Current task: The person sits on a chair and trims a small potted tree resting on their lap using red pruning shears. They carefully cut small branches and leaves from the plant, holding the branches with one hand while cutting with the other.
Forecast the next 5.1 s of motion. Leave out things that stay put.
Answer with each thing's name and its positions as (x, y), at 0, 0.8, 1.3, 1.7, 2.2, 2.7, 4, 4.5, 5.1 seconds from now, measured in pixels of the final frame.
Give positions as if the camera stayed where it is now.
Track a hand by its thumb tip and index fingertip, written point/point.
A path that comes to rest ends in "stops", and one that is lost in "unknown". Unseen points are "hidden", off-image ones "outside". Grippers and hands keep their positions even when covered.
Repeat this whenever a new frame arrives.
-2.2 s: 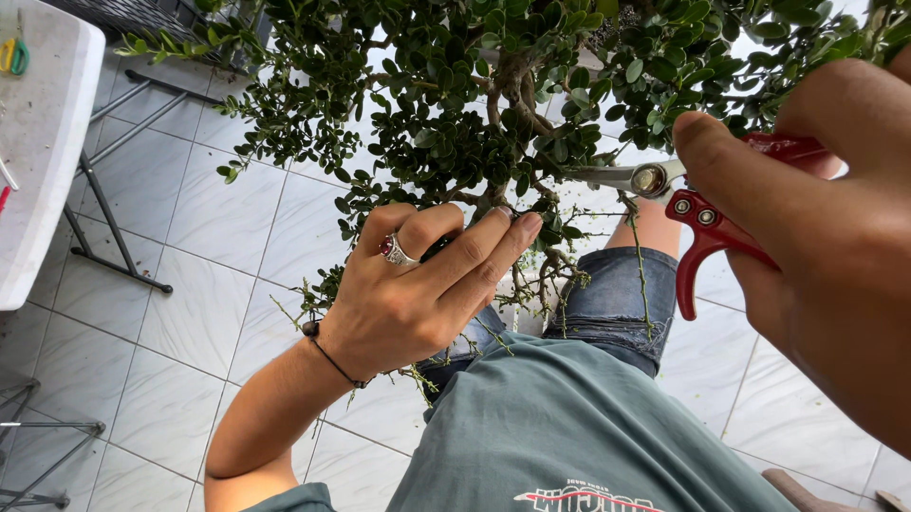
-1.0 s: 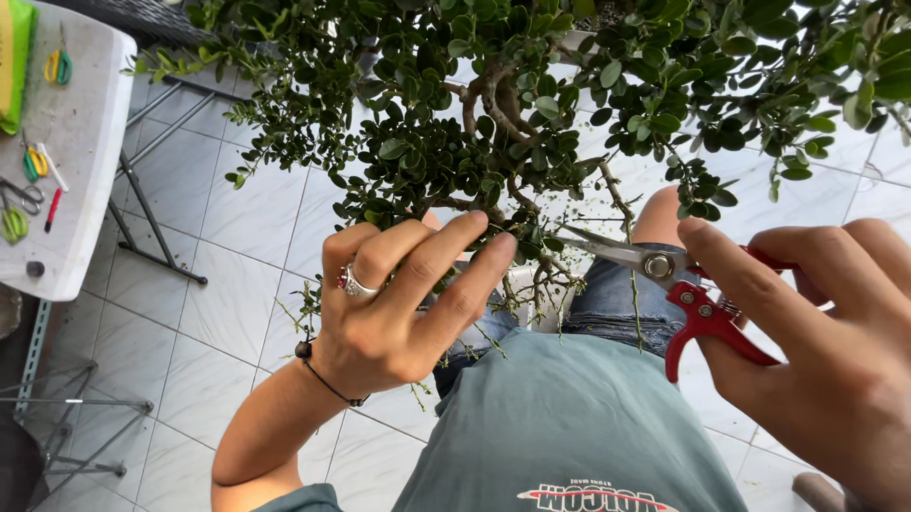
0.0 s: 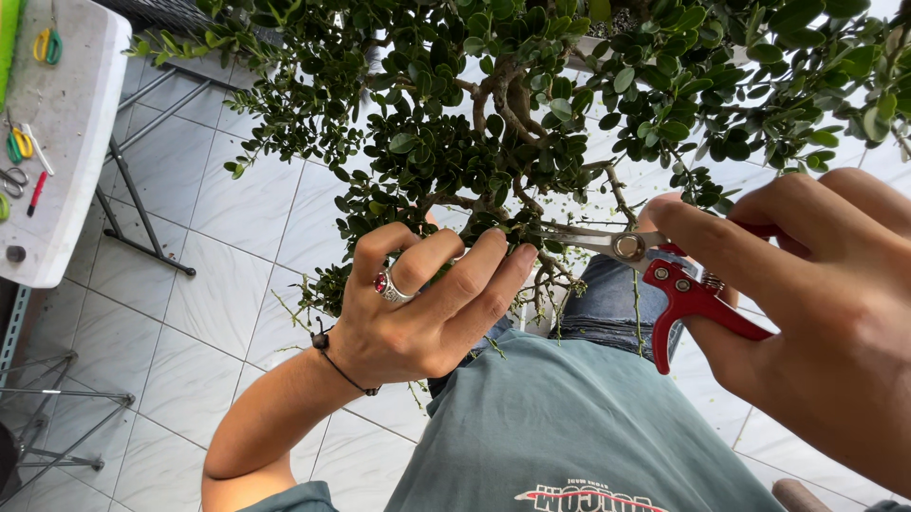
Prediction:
red-handled pruning shears: (666, 266) (647, 260) (651, 260) (697, 267) (668, 254) (674, 238) (665, 297) (682, 279) (674, 258)
left hand: (512, 270)/(527, 253) (517, 260)/(520, 261) (522, 256)/(524, 261) (521, 258)/(537, 246) (526, 261)/(534, 250) (521, 265)/(527, 249) (517, 277)/(528, 259) (521, 266)/(530, 254) (496, 259)/(538, 244)
right hand: (677, 266)/(655, 211) (661, 281)/(637, 215) (658, 282)/(648, 224) (711, 301)/(688, 237) (691, 299)/(657, 230) (698, 274)/(647, 214) (739, 264)/(674, 231) (720, 283)/(689, 232) (675, 294)/(658, 243)

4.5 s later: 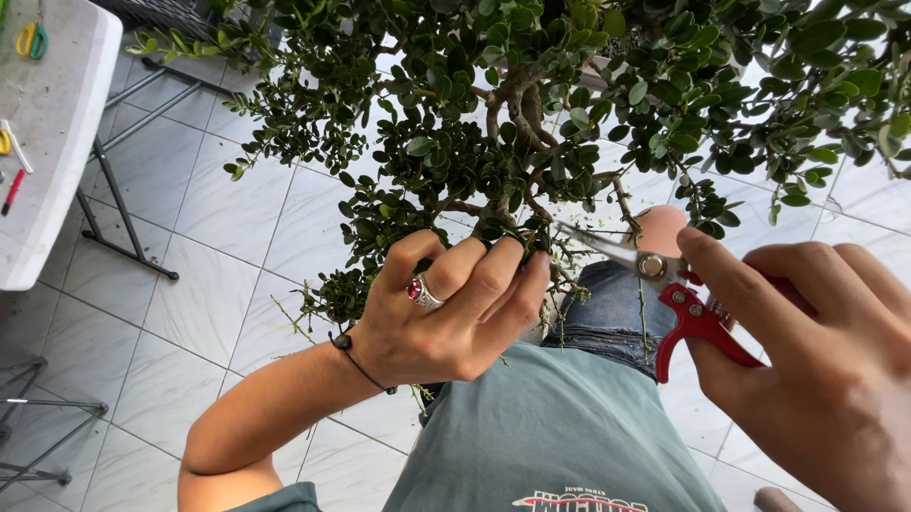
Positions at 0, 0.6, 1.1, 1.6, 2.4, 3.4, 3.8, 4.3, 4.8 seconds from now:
red-handled pruning shears: (682, 289) (672, 269) (669, 270) (656, 274) (644, 312) (617, 297) (618, 297) (630, 295) (627, 302)
left hand: (532, 273)/(540, 262) (508, 266)/(548, 252) (509, 267)/(543, 250) (513, 262)/(543, 256) (492, 257)/(509, 238) (477, 249)/(493, 238) (476, 250)/(492, 239) (485, 256)/(493, 249) (479, 252)/(485, 236)
right hand: (718, 294)/(690, 244) (674, 304)/(656, 254) (671, 303)/(651, 272) (663, 303)/(643, 274) (698, 326)/(648, 267) (690, 317)/(620, 257) (686, 307)/(623, 245) (671, 298)/(633, 238) (663, 238)/(635, 239)

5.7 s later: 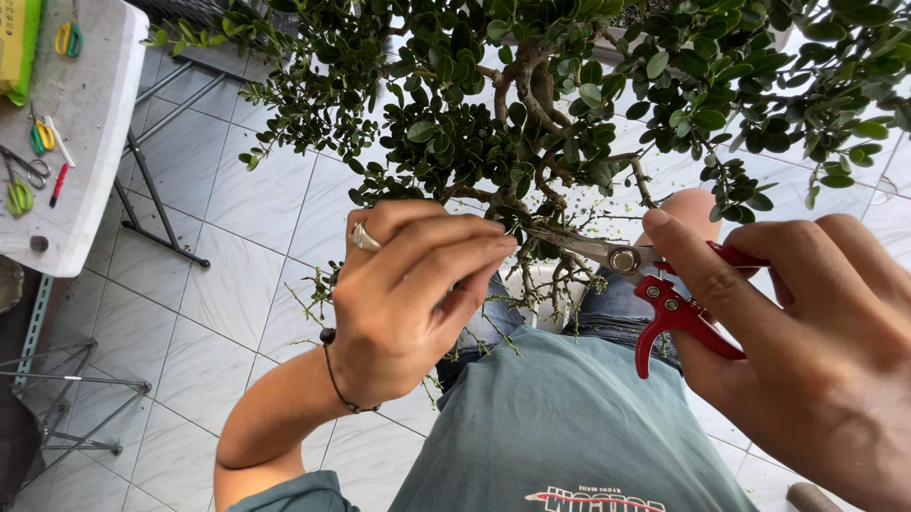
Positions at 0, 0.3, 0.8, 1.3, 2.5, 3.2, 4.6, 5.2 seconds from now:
red-handled pruning shears: (658, 280) (668, 275) (656, 273) (679, 289) (652, 278) (645, 369) (584, 302) (587, 302)
left hand: (502, 249)/(502, 242) (503, 273)/(513, 252) (503, 285)/(518, 256) (502, 263)/(509, 251) (507, 232)/(492, 186) (492, 227)/(504, 184) (522, 238)/(488, 155) (520, 230)/(490, 154)
right hand: (697, 266)/(656, 229) (693, 278)/(665, 211) (676, 273)/(651, 214) (706, 308)/(677, 226) (670, 313)/(652, 234) (650, 382)/(662, 333) (579, 328)/(637, 305) (590, 324)/(642, 307)

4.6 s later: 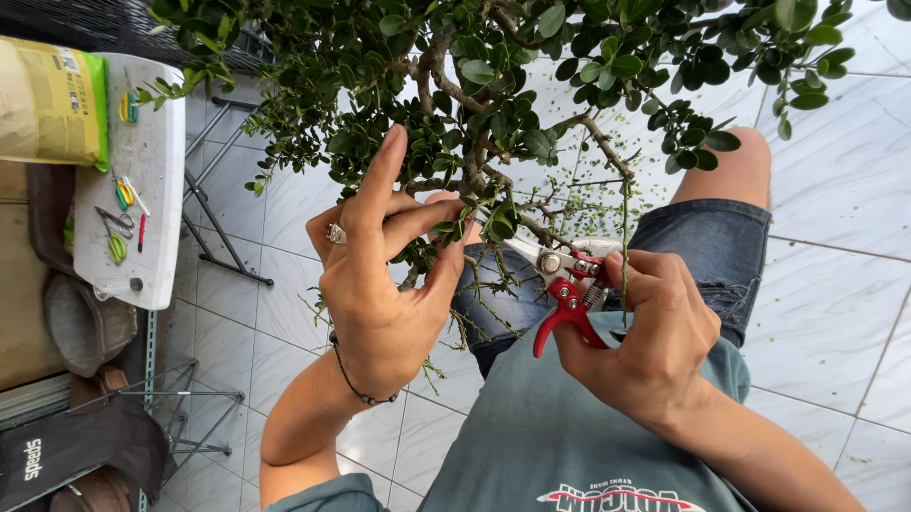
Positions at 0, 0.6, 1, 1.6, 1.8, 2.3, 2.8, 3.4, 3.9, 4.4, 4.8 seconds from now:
left hand: (470, 225)/(396, 152) (473, 217)/(398, 151) (457, 219)/(406, 153) (445, 240)/(386, 183) (445, 237)/(382, 180) (437, 246)/(369, 180) (431, 240)/(342, 163) (428, 241)/(338, 165) (426, 240)/(321, 159) (434, 241)/(319, 163) (424, 241)/(310, 168)
right hand: (571, 306)/(624, 275) (580, 300)/(628, 276) (583, 284)/(622, 295) (563, 314)/(586, 284) (566, 312)/(588, 283) (582, 325)/(625, 290) (578, 313)/(616, 284) (574, 310)/(618, 269) (573, 305)/(614, 273) stops

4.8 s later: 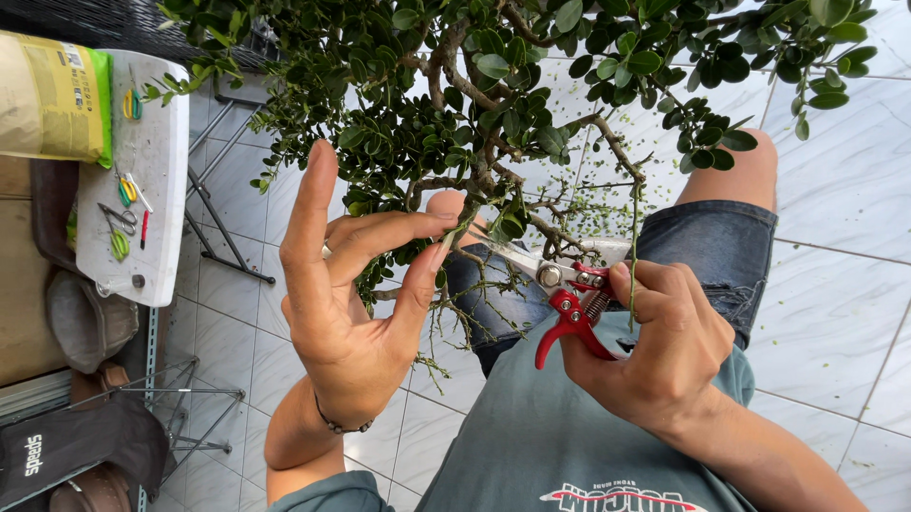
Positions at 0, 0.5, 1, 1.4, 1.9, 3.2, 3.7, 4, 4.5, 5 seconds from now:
red-handled pruning shears: (572, 292) (570, 295) (563, 298) (565, 298) (566, 298) (567, 294) (564, 291) (571, 291) (574, 278) (657, 320)
left hand: (438, 240)/(326, 166) (436, 239)/(328, 161) (443, 245)/(349, 179) (448, 242)/(334, 192) (441, 240)/(333, 182) (434, 246)/(322, 205) (445, 242)/(337, 193) (444, 238)/(331, 195) (457, 241)/(339, 180) (437, 243)/(451, 213)
right hand: (584, 305)/(627, 279) (592, 337)/(628, 306) (558, 322)/(578, 303) (558, 324)/(579, 303) (559, 322)/(578, 306) (554, 315)/(592, 312) (552, 317)/(584, 295) (571, 316)/(592, 292) (575, 304)/(610, 270) (662, 347)/(680, 297)

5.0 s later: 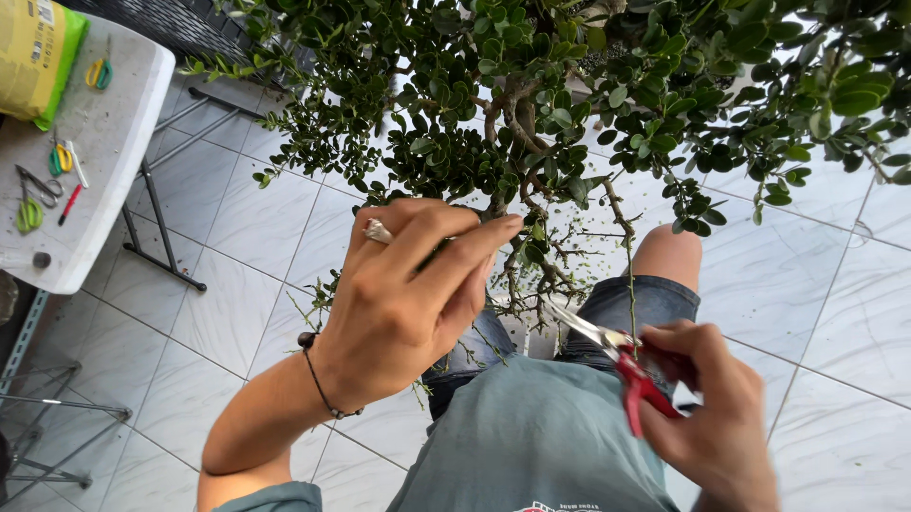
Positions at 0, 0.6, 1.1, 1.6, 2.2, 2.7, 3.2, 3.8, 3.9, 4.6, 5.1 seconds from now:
red-handled pruning shears: (629, 360) (750, 388) (692, 351) (626, 294) (683, 328) (715, 335) (724, 339) (730, 322) (707, 311) (761, 378) (688, 461)
left hand: (490, 246)/(513, 222) (503, 208)/(508, 219) (501, 242)/(496, 231) (490, 243)/(481, 237) (482, 228)/(509, 213) (512, 218)/(499, 231) (506, 220)/(501, 228) (504, 268)/(503, 271) (520, 289)/(505, 287) (691, 494)/(666, 491) outside
right hand: (631, 384)/(650, 341) (716, 386)/(753, 363) (681, 384)/(740, 327) (651, 315)/(681, 312) (697, 352)/(739, 324) (732, 374)/(770, 321) (731, 374)/(777, 324) (736, 359)/(777, 303) (712, 344)/(749, 287) (723, 408)/(675, 362) (648, 468)/(634, 453)

